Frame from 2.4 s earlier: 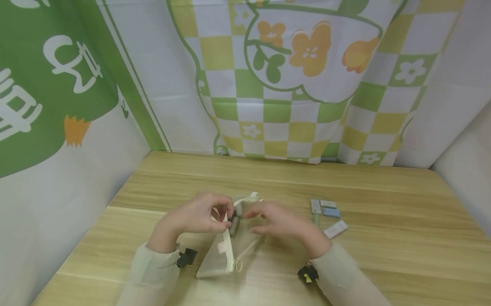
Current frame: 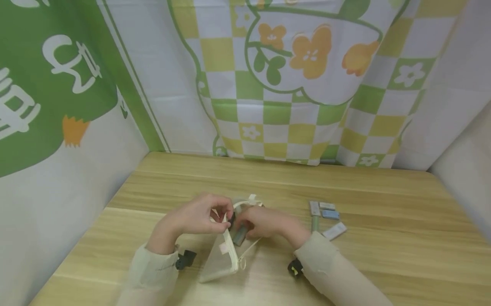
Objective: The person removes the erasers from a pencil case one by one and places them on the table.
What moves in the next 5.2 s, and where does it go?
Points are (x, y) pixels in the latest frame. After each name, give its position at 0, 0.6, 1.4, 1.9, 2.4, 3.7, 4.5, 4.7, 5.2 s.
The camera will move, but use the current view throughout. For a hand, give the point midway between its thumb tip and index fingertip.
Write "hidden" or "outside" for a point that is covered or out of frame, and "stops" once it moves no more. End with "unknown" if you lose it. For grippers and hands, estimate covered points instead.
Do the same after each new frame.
grey-blue eraser: (240, 235) (240, 234) (239, 232) (241, 231) (243, 230) (255, 230) (263, 233) (266, 233) (274, 235)
right hand: (237, 231) (236, 232) (237, 230) (238, 230) (241, 229) (250, 229) (259, 232) (261, 233) (268, 234)

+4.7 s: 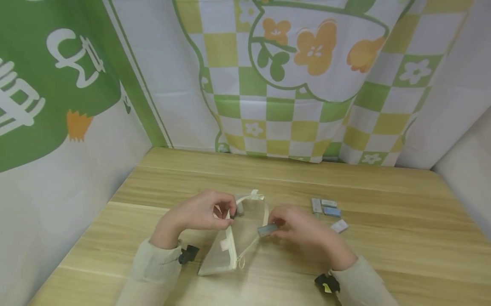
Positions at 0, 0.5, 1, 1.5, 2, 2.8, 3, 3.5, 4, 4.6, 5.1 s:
grey-blue eraser: (268, 229) (275, 231) (279, 234) (286, 234) (292, 233) (302, 237) (304, 236) (311, 237) (317, 240) (320, 245) (320, 246)
right hand: (263, 229) (270, 231) (274, 233) (282, 234) (287, 234) (296, 236) (299, 235) (305, 237) (311, 239) (313, 242) (312, 244)

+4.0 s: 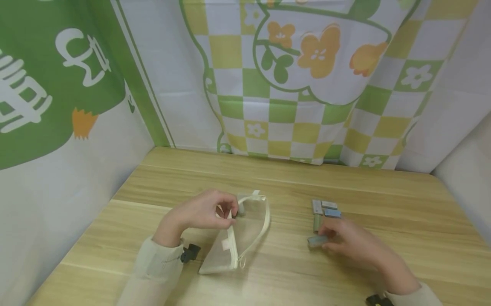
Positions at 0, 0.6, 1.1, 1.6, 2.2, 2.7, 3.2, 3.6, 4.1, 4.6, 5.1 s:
right hand: (312, 239) (314, 243) (313, 245) (313, 247) (312, 241) (292, 226) (272, 217) (255, 214) (245, 216) (236, 217) (232, 218)

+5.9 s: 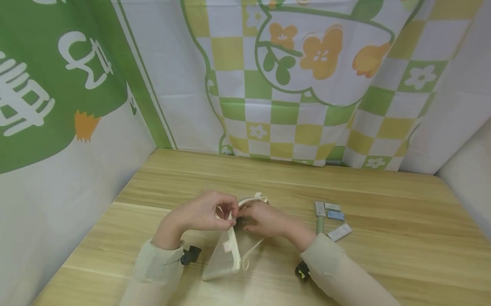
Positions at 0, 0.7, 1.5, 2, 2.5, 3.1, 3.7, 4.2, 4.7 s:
black eraser: (239, 222) (242, 229) (245, 234) (243, 236) (244, 234) (245, 236) (254, 234) (257, 234) (263, 234)
right hand: (234, 221) (235, 227) (236, 234) (235, 234) (237, 231) (238, 234) (246, 232) (249, 233) (254, 232)

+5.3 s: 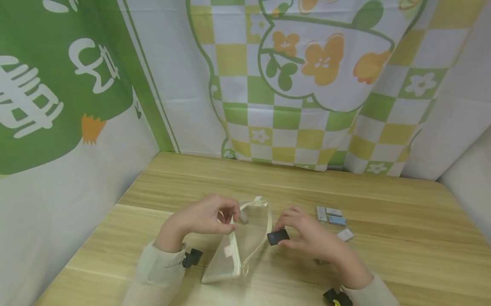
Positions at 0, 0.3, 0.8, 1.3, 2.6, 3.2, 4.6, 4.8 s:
black eraser: (278, 237) (283, 238) (292, 239) (301, 238) (324, 240) (334, 242) (345, 247) (346, 247)
right hand: (269, 236) (274, 237) (283, 238) (292, 240) (314, 241) (322, 241) (335, 246) (336, 246)

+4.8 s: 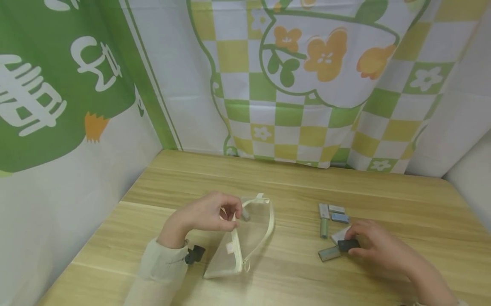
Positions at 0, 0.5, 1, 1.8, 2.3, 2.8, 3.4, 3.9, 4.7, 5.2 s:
right hand: (338, 244) (338, 248) (337, 251) (337, 252) (331, 242) (321, 233) (302, 226) (293, 223) (279, 221) (272, 216)

